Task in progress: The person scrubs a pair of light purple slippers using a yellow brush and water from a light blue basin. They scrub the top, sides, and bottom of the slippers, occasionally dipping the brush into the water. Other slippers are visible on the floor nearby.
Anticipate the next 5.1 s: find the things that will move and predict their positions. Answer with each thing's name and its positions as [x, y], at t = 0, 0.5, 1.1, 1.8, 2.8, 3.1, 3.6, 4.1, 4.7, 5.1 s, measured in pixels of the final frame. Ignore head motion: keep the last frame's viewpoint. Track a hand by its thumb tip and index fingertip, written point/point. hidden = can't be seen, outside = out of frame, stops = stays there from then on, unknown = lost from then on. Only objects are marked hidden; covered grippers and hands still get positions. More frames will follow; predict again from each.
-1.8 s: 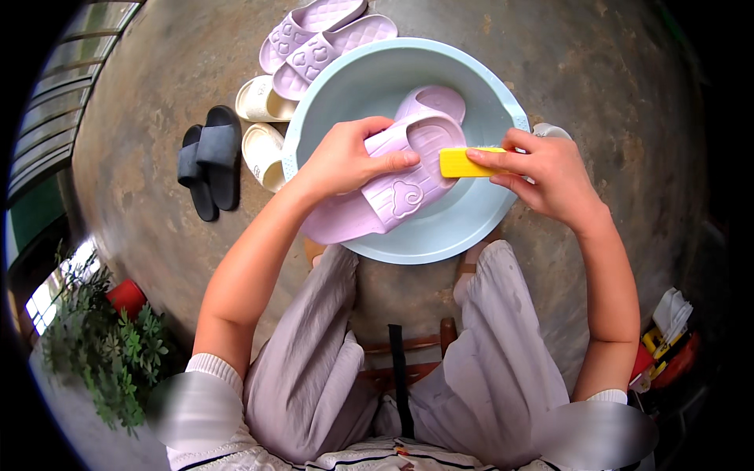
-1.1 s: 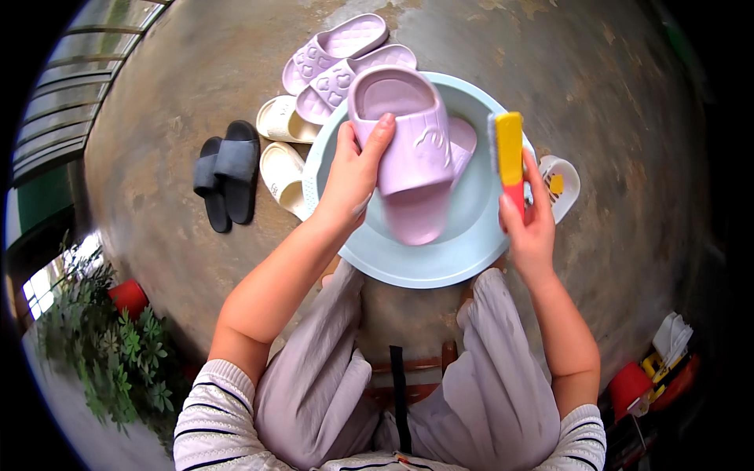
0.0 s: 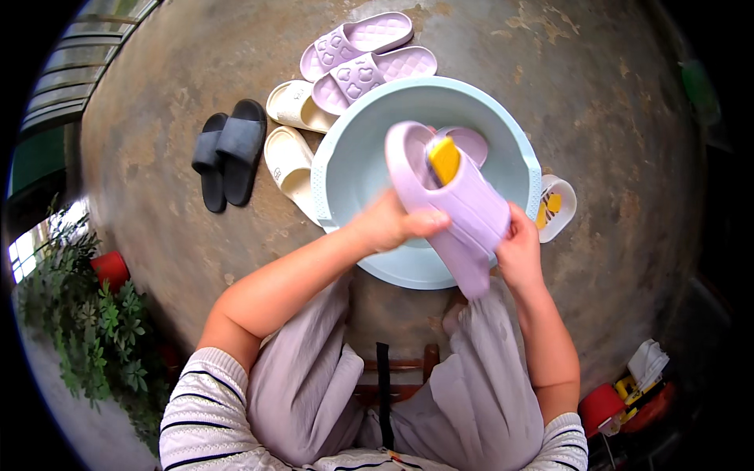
light purple slipper with bear outline: [454, 206] [454, 202] [442, 197] [448, 208] [442, 213] [440, 182] [462, 180] [451, 175] [454, 189] [458, 190]
yellow scrub brush with red handle: [445, 162] [448, 165] [440, 166] [442, 161] [451, 182] [496, 241] [543, 191] [566, 189] [543, 223] [555, 206]
left hand: [452, 218]/[442, 145] [459, 240]/[430, 138] [445, 230]/[412, 127] [452, 247]/[420, 131] [445, 254]/[416, 135] [431, 216]/[429, 116] [427, 106]/[463, 124] [456, 187]/[449, 165] [457, 196]/[454, 178] [461, 195]/[455, 172]
right hand: [480, 223]/[481, 213] [484, 215]/[493, 207] [474, 210]/[481, 204] [473, 206]/[480, 200] [470, 226]/[476, 222] [498, 252]/[498, 241] [491, 226]/[510, 225] [558, 216]/[537, 214] [546, 241]/[551, 227] [559, 219]/[564, 209]

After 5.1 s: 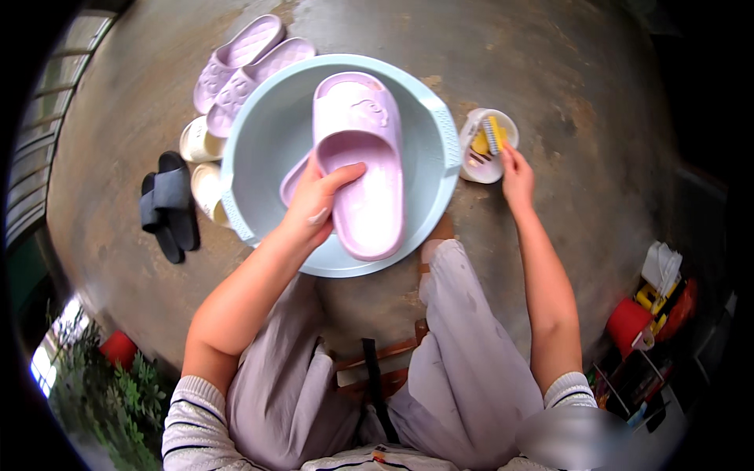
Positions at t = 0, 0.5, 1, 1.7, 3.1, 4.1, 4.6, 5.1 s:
light purple slipper with bear outline: [359, 162] [343, 157] [314, 153] [315, 146] [305, 171] [317, 146] [269, 132] [301, 146]
yellow scrub brush with red handle: [495, 139] [386, 147] [358, 175] [351, 156] [339, 183] [317, 170] [299, 205] [356, 165]
left hand: [359, 167]/[353, 146] [356, 180]/[328, 139] [333, 181]/[315, 138] [325, 183]/[301, 126] [310, 208]/[297, 153] [276, 147]/[313, 137] [224, 145]/[283, 123] [295, 154]/[311, 137]
right hand: [504, 151]/[506, 139] [390, 184]/[378, 153] [376, 199]/[374, 174] [365, 178]/[370, 159] [367, 215]/[360, 175] [351, 216]/[337, 168] [347, 246]/[325, 199] [394, 213]/[371, 161]

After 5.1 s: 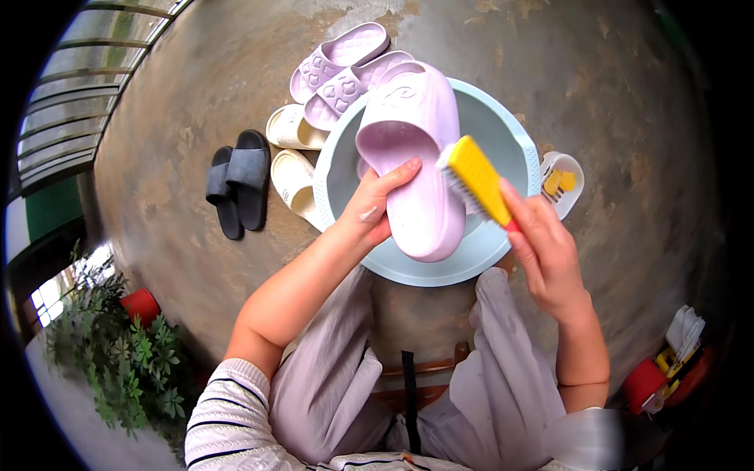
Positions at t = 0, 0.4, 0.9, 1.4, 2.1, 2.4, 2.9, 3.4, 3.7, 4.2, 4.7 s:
light purple slipper with bear outline: [415, 155] [424, 164] [420, 169] [445, 205] [433, 187] [427, 197] [409, 166] [418, 176] [413, 189] [445, 162] [406, 122]
yellow scrub brush with red handle: [478, 185] [454, 195] [448, 207] [497, 108] [503, 137] [476, 153] [459, 183] [488, 152] [499, 186] [512, 136] [518, 135]
left hand: [413, 161]/[423, 149] [424, 171]/[442, 180] [418, 173]/[425, 181] [447, 229]/[454, 202] [428, 177]/[434, 161] [425, 181]/[430, 165] [413, 165]/[418, 149] [421, 175]/[425, 159] [450, 202]/[449, 185] [427, 175]/[386, 137] [434, 183]/[435, 162]
right hand: [499, 233]/[495, 184] [476, 228]/[473, 190] [481, 215]/[471, 184] [512, 159]/[479, 122] [490, 182]/[497, 138] [484, 194]/[477, 162] [478, 209]/[466, 182] [495, 201]/[484, 169] [522, 217]/[500, 190] [507, 182]/[511, 141] [506, 168]/[520, 139]

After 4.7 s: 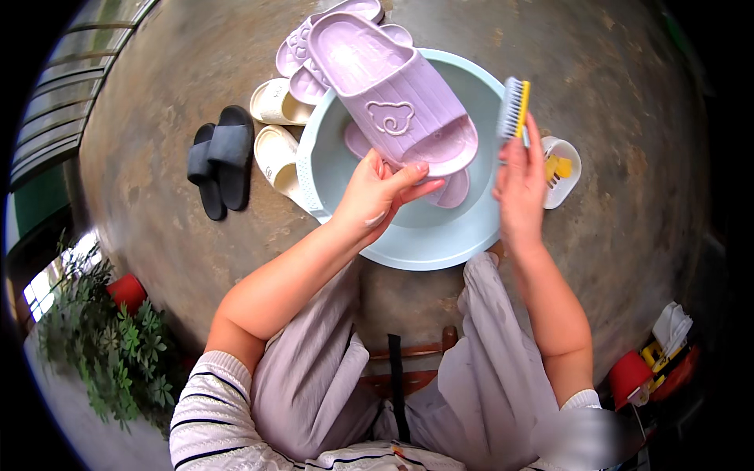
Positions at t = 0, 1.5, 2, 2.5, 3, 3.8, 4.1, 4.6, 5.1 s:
light purple slipper with bear outline: [395, 97] [407, 94] [403, 90] [390, 78] [372, 87] [401, 76] [418, 88] [419, 92] [420, 102]
yellow scrub brush with red handle: [516, 115] [438, 150] [432, 156] [423, 157] [442, 139] [478, 179] [409, 196] [439, 137] [440, 128]
left hand: [424, 162]/[425, 140] [421, 162]/[426, 146] [388, 122]/[421, 134] [388, 126]/[407, 131] [397, 143]/[405, 135] [396, 120]/[414, 114] [390, 144]/[415, 145] [384, 142]/[404, 148] [385, 153]/[400, 160]
right hand: [502, 149]/[518, 120] [441, 171]/[436, 140] [443, 179]/[436, 148] [439, 192]/[432, 160] [445, 171]/[440, 142] [471, 218]/[471, 185] [428, 220]/[414, 194] [464, 165]/[457, 129] [465, 160]/[452, 130]

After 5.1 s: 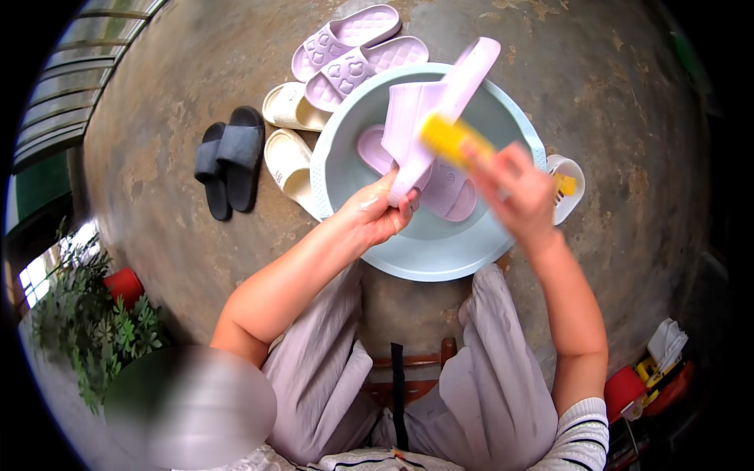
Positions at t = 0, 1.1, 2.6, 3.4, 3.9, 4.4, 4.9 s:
light purple slipper with bear outline: [436, 115] [432, 114] [452, 148] [463, 131] [438, 147] [441, 150] [436, 156]
yellow scrub brush with red handle: [457, 144] [423, 203] [495, 125] [414, 149] [458, 126] [465, 121] [526, 107]
left hand: [399, 164]/[413, 172] [395, 168]/[407, 174] [401, 169]/[406, 144] [404, 154]/[418, 116] [388, 176]/[393, 148] [386, 175]/[391, 157] [379, 192]/[382, 169]
right hand: [479, 175]/[468, 147] [466, 209]/[450, 181] [496, 168]/[505, 128] [455, 181]/[449, 136] [476, 156]/[476, 124] [474, 169]/[470, 136] [518, 139]/[538, 104]

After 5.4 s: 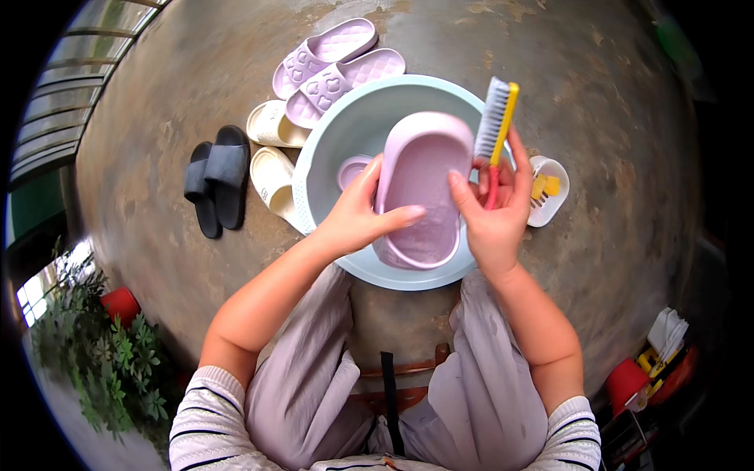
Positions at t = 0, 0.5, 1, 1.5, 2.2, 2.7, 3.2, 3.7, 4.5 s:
light purple slipper with bear outline: [424, 191] [395, 225] [395, 213] [393, 228] [397, 220] [400, 231] [416, 190] [419, 199] [425, 173]
yellow scrub brush with red handle: [496, 132] [434, 192] [476, 205] [432, 194] [461, 199] [428, 201] [441, 152] [430, 156] [397, 216]
left hand: [420, 217]/[408, 157] [418, 203]/[417, 179] [406, 208]/[402, 185] [416, 213]/[418, 189] [410, 207]/[406, 183] [414, 205]/[408, 186] [402, 179]/[396, 158] [385, 186]/[386, 161] [394, 190]/[387, 176]
right hand: [451, 179]/[501, 125] [464, 222]/[458, 184] [483, 232]/[477, 202] [462, 229]/[451, 193] [469, 222]/[465, 191] [445, 226]/[437, 199] [452, 192]/[450, 154] [452, 185]/[432, 162] [424, 229]/[411, 202]

